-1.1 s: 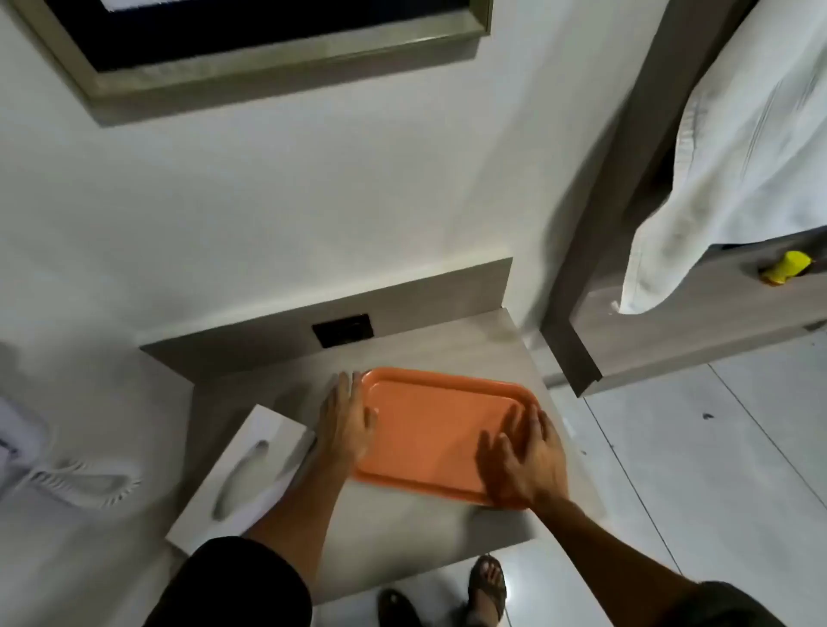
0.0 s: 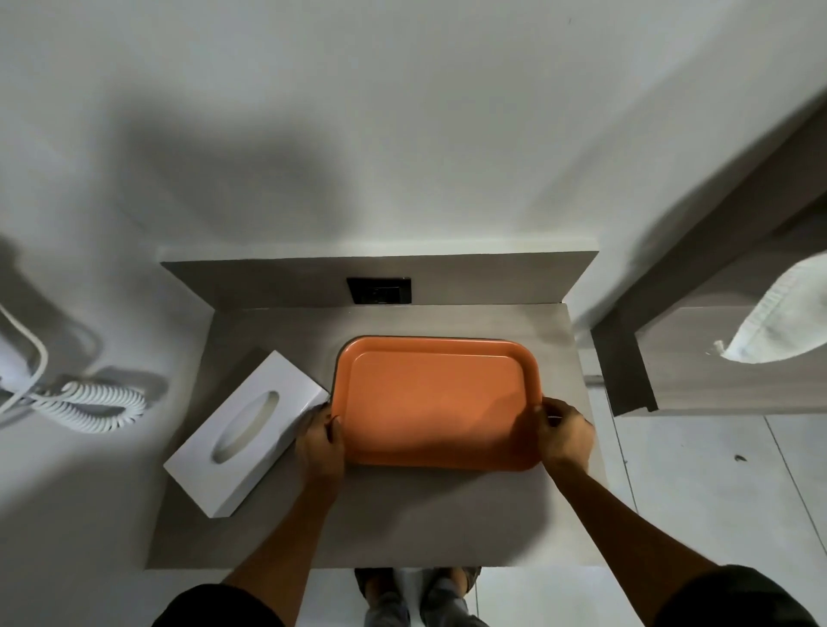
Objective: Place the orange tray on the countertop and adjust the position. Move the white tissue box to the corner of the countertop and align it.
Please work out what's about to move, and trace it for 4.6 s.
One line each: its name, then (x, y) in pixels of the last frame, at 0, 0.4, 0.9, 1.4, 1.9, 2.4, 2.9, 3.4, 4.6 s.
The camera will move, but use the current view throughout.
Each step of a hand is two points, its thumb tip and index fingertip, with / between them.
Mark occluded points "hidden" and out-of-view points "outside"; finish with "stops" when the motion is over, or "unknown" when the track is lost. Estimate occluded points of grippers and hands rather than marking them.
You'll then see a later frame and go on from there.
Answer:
orange tray: (437, 402) (439, 400) (439, 401) (438, 363) stops
white tissue box: (246, 430) (246, 430) (246, 430) (246, 430) (246, 430) (246, 430) (237, 416) (227, 386) (217, 362)
left hand: (335, 423)/(332, 419) (390, 469)/(354, 429) (410, 509)/(393, 456) (409, 463)/(392, 416) (401, 451)/(386, 405) (283, 456)/(239, 413) (271, 445)/(209, 400) (265, 398)/(195, 379) (240, 418)/(197, 402)
right hand: (541, 409)/(543, 403) (498, 463)/(509, 416) (467, 513)/(476, 461) (461, 466)/(472, 419) (452, 459)/(459, 410) (333, 494)/(332, 441) (310, 493)/(310, 440) (311, 493)/(311, 440) (245, 383)/(245, 340)

